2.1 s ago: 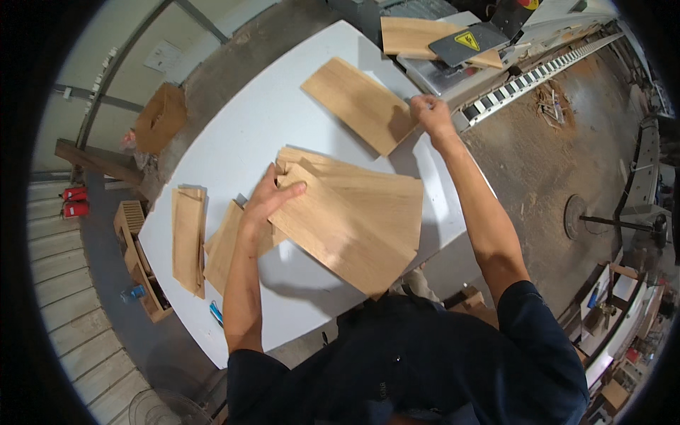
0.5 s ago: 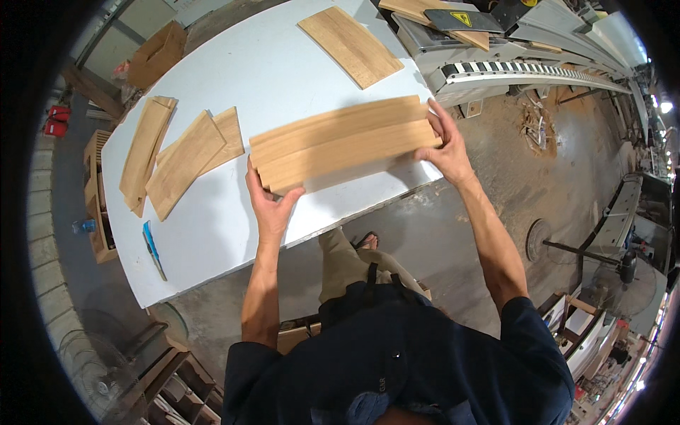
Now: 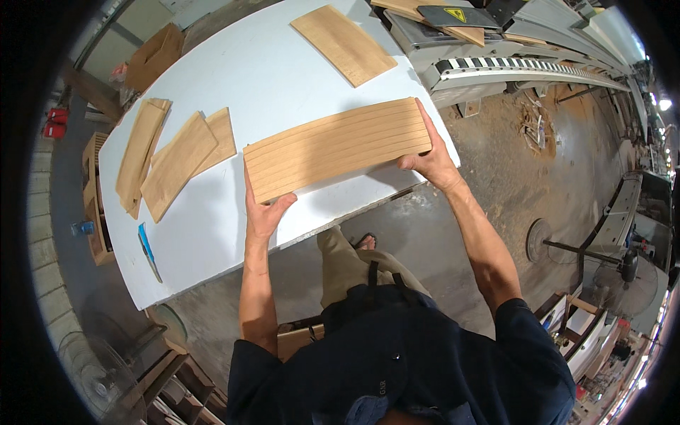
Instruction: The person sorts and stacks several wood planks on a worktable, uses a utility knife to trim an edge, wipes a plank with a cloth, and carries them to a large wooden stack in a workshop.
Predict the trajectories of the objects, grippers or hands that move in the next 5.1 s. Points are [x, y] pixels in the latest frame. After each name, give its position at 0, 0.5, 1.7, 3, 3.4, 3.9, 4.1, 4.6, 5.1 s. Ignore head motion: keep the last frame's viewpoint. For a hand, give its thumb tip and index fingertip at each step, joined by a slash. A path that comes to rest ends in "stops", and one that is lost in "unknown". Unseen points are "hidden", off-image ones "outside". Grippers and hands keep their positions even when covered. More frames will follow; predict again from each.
stack of wood planks: [338, 148] [337, 148] [338, 152] hidden outside outside stops
left hand: [297, 195]/[259, 154] [299, 198]/[260, 160] [279, 205]/[257, 177] unknown
right hand: [395, 173]/[416, 101] [395, 171]/[409, 114] [400, 169]/[407, 110] unknown

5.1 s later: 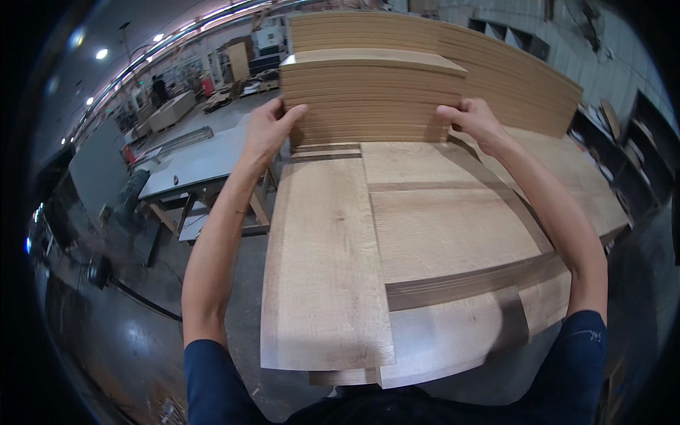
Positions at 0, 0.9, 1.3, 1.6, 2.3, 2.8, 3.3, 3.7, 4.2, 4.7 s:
left hand: [303, 105]/[298, 104] [323, 102]/[310, 93] [302, 59]/[293, 56] [281, 46]/[295, 47] [284, 57]/[318, 53] [274, 52]/[298, 52] [307, 47]/[298, 35] [400, 129]/[409, 70] [420, 146]/[439, 89] [400, 146]/[424, 108]
right hand: [441, 102]/[443, 108] [475, 63]/[454, 71] [484, 44]/[472, 58] [470, 42]/[455, 61] [485, 40]/[447, 63] [485, 41]/[451, 58] [469, 33]/[453, 56] [502, 45]/[483, 65] [582, 121]/[544, 113] [606, 181]/[568, 162]

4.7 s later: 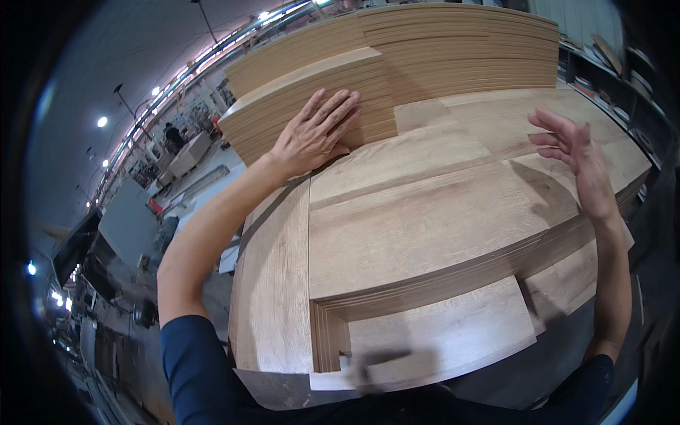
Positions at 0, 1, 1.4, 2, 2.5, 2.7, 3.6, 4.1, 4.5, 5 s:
stack of wood planks: [304, 96] [370, 179] [370, 179] hidden hidden hidden hidden hidden hidden hidden
left hand: [354, 154]/[364, 110] outside outside unknown
right hand: [591, 123]/[543, 113] [465, 420]/[427, 348] outside outside outside unknown

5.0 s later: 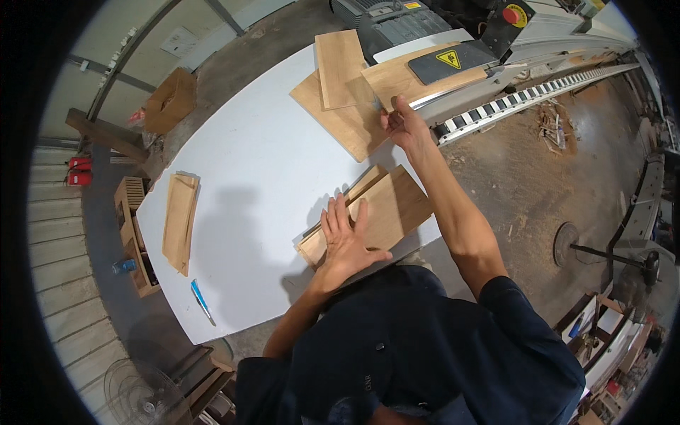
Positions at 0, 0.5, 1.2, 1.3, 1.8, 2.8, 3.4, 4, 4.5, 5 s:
second stack of wood planks: [367, 218] [367, 218] [368, 227] [370, 226] [371, 225] [369, 223] [359, 225] [368, 229] [356, 228] [342, 208]
wide wood plank: [342, 117] [342, 117] [342, 117] [342, 117] [342, 117] [343, 115] [337, 197] hidden hidden hidden
narrow wood plank: [341, 69] [341, 69] [341, 66] [342, 66] [329, 108] hidden hidden hidden hidden hidden
wide wood plank: [414, 79] [376, 172] [374, 226] [377, 226] [377, 226] [370, 224] hidden hidden hidden hidden
left hand: [382, 249]/[360, 198] [332, 206]/[331, 194] [358, 105]/[325, 90] [362, 98]/[329, 84] [338, 141]/[319, 108] [319, 142]/[360, 102] [324, 242]/[311, 170] [334, 265]/[298, 256] [327, 254]/[318, 246] [323, 249]/[284, 233]
right hand: [397, 97]/[390, 105] [366, 219]/[368, 225] [437, 216]/[443, 233] [439, 218]/[443, 234] [449, 205]/[447, 210] [416, 190]/[410, 192] [413, 175]/[404, 182] [410, 181]/[416, 180] [387, 194]/[395, 186] [398, 216]/[396, 166]

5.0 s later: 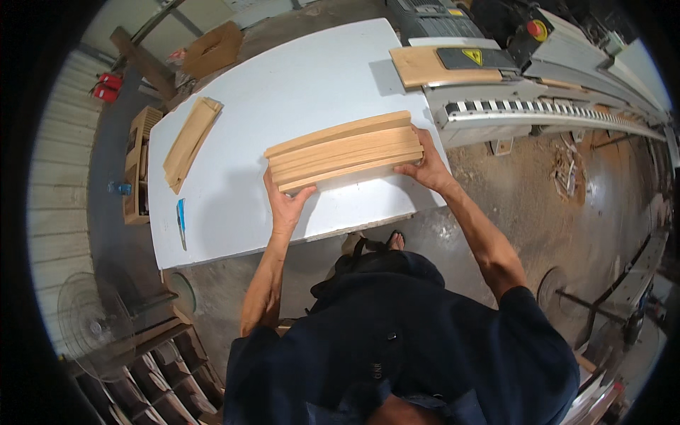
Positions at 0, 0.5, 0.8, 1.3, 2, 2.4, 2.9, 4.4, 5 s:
second stack of wood planks: [344, 152] [341, 154] [343, 158] [346, 172] [429, 201] [529, 421] hidden outside outside
left hand: [315, 186]/[284, 161] [309, 189]/[277, 156] [308, 191]/[279, 162] [303, 204]/[279, 173] [369, 176]/[386, 140] [544, 294]/[572, 277] unknown
right hand: [394, 171]/[404, 126] [387, 174]/[403, 120] [386, 179]/[404, 123] [393, 178]/[407, 127] [440, 266]/[504, 238] outside unknown

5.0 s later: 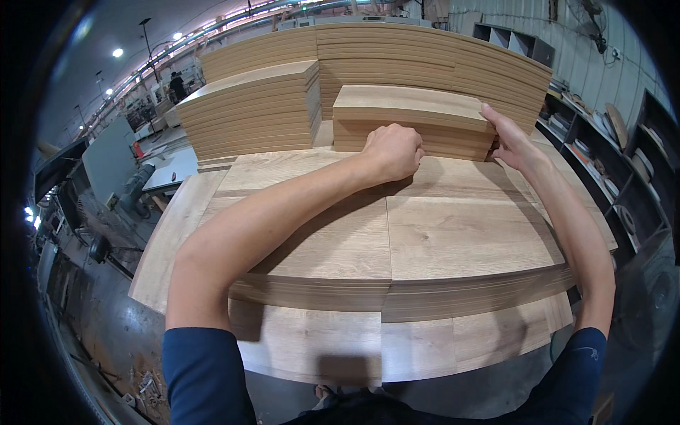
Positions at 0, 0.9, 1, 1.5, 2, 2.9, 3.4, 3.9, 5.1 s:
second stack of wood planks: [414, 119] [395, 113] [395, 115] [391, 114] [418, 110] [475, 110] [484, 110] [445, 119] [418, 124]
left hand: [418, 154]/[412, 153] [394, 126]/[386, 134] [389, 121]/[381, 133] [363, 128]/[366, 131] [179, 107]/[188, 116] [209, 129]/[232, 116] [208, 101]/[240, 93] [204, 101]/[237, 95] [197, 112]/[224, 107]
right hand: [483, 102]/[479, 115] [470, 89]/[464, 100] [471, 90]/[465, 100] [469, 86]/[466, 98] [482, 92]/[471, 106] [511, 104]/[503, 116] [514, 109]/[504, 120] [504, 106]/[490, 115] [483, 105]/[477, 112]

